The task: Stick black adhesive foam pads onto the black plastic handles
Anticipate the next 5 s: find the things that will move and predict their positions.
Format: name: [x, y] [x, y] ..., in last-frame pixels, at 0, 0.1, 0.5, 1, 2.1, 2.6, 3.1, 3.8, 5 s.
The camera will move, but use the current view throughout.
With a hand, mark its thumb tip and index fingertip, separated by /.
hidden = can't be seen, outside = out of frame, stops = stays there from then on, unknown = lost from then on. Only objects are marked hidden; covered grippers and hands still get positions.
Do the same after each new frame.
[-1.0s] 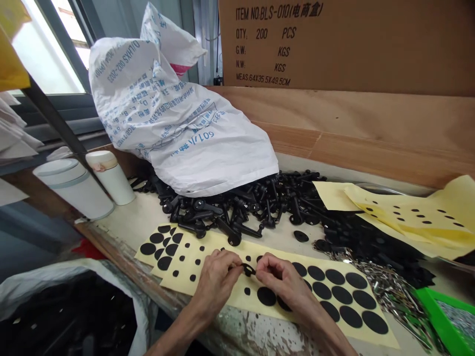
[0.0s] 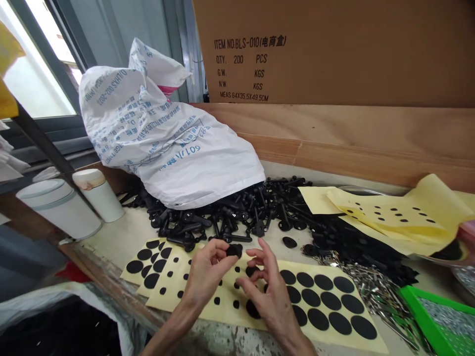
black plastic handle: [233, 252] [238, 258] [232, 257] [223, 260] stops
round black foam pad: [235, 251] [241, 258] [243, 270] [237, 271] [232, 273] stops
left hand: [235, 255]/[232, 250] [239, 262]/[238, 255] [233, 258]/[239, 254] [226, 258]/[229, 264] [225, 257]/[230, 261] [225, 257]/[229, 260] [226, 258]/[229, 261] [225, 256]/[229, 259] [230, 262]/[234, 258]
right hand: [247, 270]/[260, 240] [246, 272]/[263, 238] [246, 270]/[264, 240] [247, 268]/[247, 284] [241, 269]/[243, 286] [240, 268]/[242, 284] [242, 267]/[244, 284] [240, 267]/[242, 282] [240, 260]/[236, 271]

